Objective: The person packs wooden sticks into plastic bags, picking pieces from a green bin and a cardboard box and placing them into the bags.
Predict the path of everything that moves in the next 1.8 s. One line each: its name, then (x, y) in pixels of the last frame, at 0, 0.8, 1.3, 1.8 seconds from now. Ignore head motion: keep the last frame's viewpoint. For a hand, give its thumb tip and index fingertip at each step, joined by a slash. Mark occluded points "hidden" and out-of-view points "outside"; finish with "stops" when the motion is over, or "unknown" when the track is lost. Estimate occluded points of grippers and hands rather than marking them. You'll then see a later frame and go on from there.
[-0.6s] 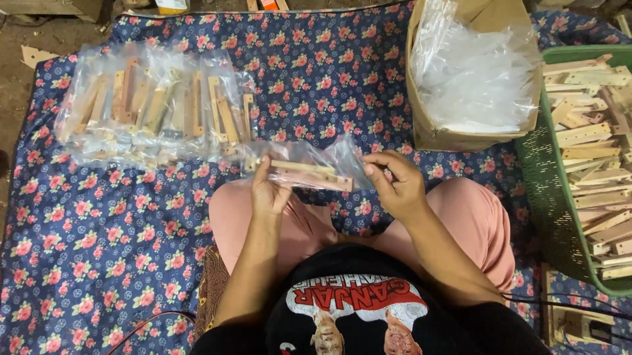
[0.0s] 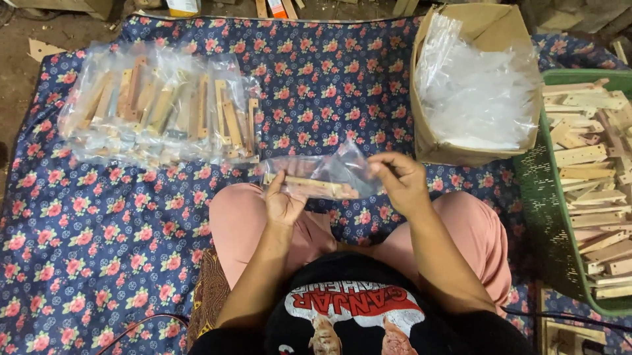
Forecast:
clear plastic bag of wooden sticks: (318, 178) (319, 174) (320, 175) (336, 166)
left hand: (281, 172)/(289, 166) (282, 167)/(292, 171) (283, 167)/(294, 164) (324, 146)/(332, 132)
right hand: (372, 166)/(369, 161) (370, 161)/(373, 166) (376, 158)/(379, 157) (350, 192)/(351, 190)

